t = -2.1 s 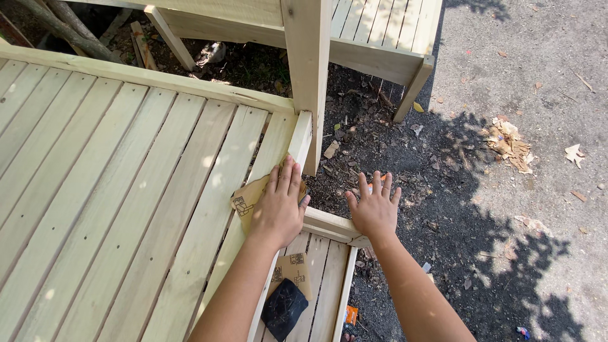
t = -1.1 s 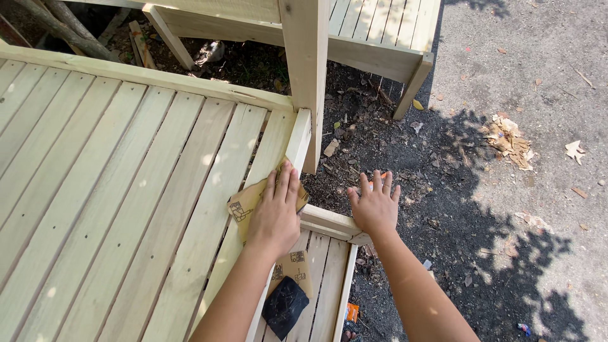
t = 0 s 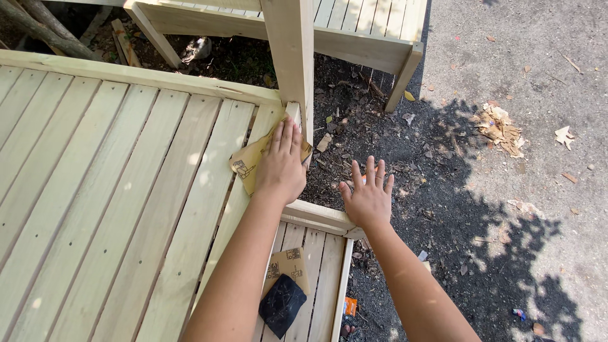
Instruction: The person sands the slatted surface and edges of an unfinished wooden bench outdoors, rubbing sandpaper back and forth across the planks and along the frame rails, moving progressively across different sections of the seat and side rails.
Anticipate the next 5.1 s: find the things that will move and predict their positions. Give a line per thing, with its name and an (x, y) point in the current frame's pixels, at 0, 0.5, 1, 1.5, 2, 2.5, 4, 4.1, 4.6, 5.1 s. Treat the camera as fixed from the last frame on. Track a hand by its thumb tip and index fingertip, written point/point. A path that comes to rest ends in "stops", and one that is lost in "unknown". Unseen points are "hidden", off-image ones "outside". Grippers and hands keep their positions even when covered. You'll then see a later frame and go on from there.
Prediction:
tan sandpaper sheet: (258, 158) (259, 150) (255, 158) (244, 196) (242, 213) (254, 179) (236, 262) (235, 257) (244, 233) (264, 157)
left hand: (308, 160)/(294, 123) (308, 146)/(295, 110) (302, 155)/(291, 122) (295, 193)/(284, 158) (294, 213)/(280, 175) (307, 172)/(293, 139) (293, 259)/(278, 220) (292, 257)/(278, 218) (300, 225)/(284, 188) (318, 145)/(301, 113)

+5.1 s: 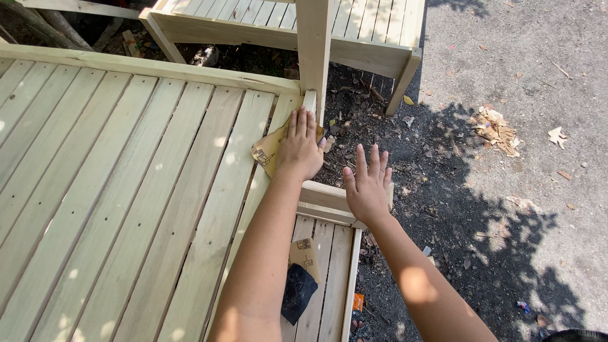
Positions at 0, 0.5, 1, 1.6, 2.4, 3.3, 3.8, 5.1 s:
tan sandpaper sheet: (276, 147) (255, 225) (278, 145) (266, 189) (255, 241) (276, 182) (282, 146) (249, 207)
left hand: (326, 135)/(310, 106) (308, 225)/(293, 190) (327, 136)/(312, 107) (315, 185)/(302, 153) (308, 242)/(293, 205) (327, 188)/(316, 157) (333, 143)/(318, 113) (285, 213)/(289, 188)
right hand: (345, 167)/(360, 143) (341, 167)/(355, 145) (354, 169)/(368, 146) (340, 158)/(353, 136) (331, 165)/(345, 142) (350, 163)/(365, 141) (359, 165)/(373, 143) (314, 147)/(326, 123)

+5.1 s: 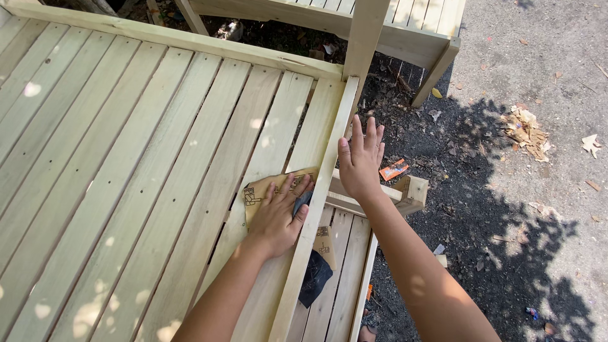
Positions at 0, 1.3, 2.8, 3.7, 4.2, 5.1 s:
tan sandpaper sheet: (273, 195) (277, 198) (263, 233) (270, 219) (269, 208) (281, 189)
left hand: (309, 204)/(313, 179) (316, 216)/(324, 184) (301, 256)/(311, 218) (307, 242)/(315, 206) (308, 227)/(310, 202) (319, 207)/(326, 176)
right hand: (342, 139)/(356, 115) (334, 150)/(355, 126) (334, 132)/(355, 112) (329, 137)/(350, 114) (317, 176)/(339, 151) (319, 179)/(339, 153)

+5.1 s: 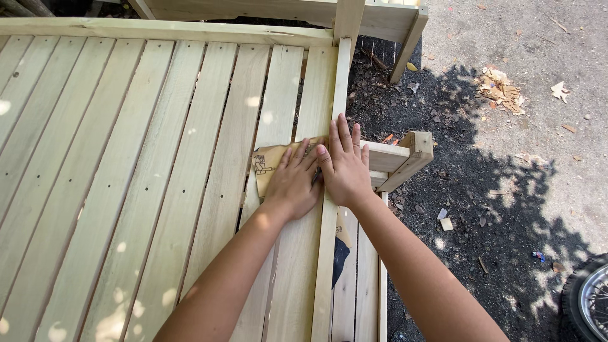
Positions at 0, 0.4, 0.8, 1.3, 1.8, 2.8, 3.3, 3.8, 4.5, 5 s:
tan sandpaper sheet: (282, 167) (297, 184) (311, 142) (309, 111) (303, 150) (293, 105) (276, 196) (291, 125) (290, 116) (295, 81)
left hand: (323, 178)/(325, 146) (331, 172)/(325, 148) (335, 115)/(342, 111) (340, 72)/(334, 66) (328, 126)/(323, 112) (330, 105)/(328, 81) (318, 206)/(324, 174) (330, 134)/(330, 106) (331, 123)/(329, 92) (335, 95)/(336, 69)
right hand: (320, 147)/(335, 120) (339, 137)/(337, 116) (352, 133)/(343, 113) (390, 125)/(400, 101) (386, 123)/(394, 96) (331, 125)/(336, 101) (330, 120)/(335, 103) (327, 118)/(338, 98) (326, 93)/(342, 75) (325, 93)/(340, 73)

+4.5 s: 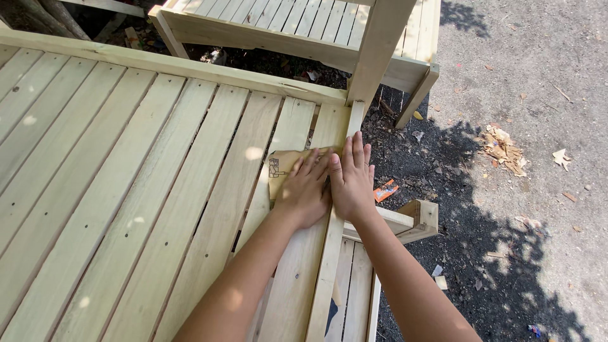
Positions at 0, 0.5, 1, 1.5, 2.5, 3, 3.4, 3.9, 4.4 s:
tan sandpaper sheet: (293, 171) (303, 135) (305, 128) (296, 155) (293, 183) (296, 187) (313, 129) (302, 138) (287, 174)
left hand: (333, 184)/(335, 153) (341, 154)/(346, 128) (344, 137)/(348, 111) (337, 170)/(341, 141) (328, 187)/(332, 169) (329, 191)/(336, 179) (347, 128)/(346, 117) (344, 151)/(344, 124) (328, 190)/(330, 158)

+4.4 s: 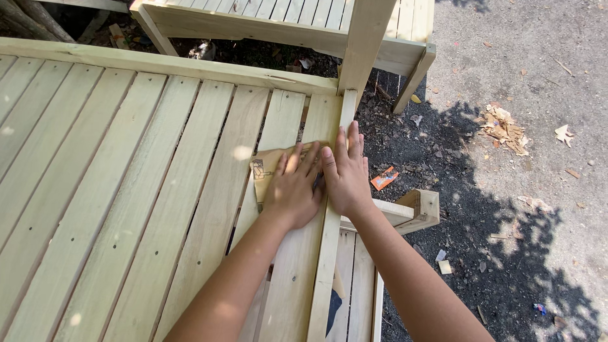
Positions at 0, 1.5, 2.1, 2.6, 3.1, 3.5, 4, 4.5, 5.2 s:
tan sandpaper sheet: (280, 169) (284, 132) (284, 125) (289, 152) (275, 201) (291, 139) (297, 124) (292, 161) (283, 214)
left hand: (324, 183)/(324, 149) (331, 128)/(315, 100) (330, 122)/(325, 96) (331, 162)/(333, 129) (319, 218)/(324, 180) (334, 150)/(337, 120) (341, 133)/(341, 105) (337, 161)/(335, 132) (330, 210)/(324, 180)
right hand: (325, 150)/(344, 128) (324, 153)/(343, 129) (325, 152)/(343, 130) (327, 151)/(343, 130) (327, 149)/(342, 128) (327, 151)/(343, 130) (329, 151)/(344, 129) (338, 149)/(349, 126) (345, 167)/(353, 145)

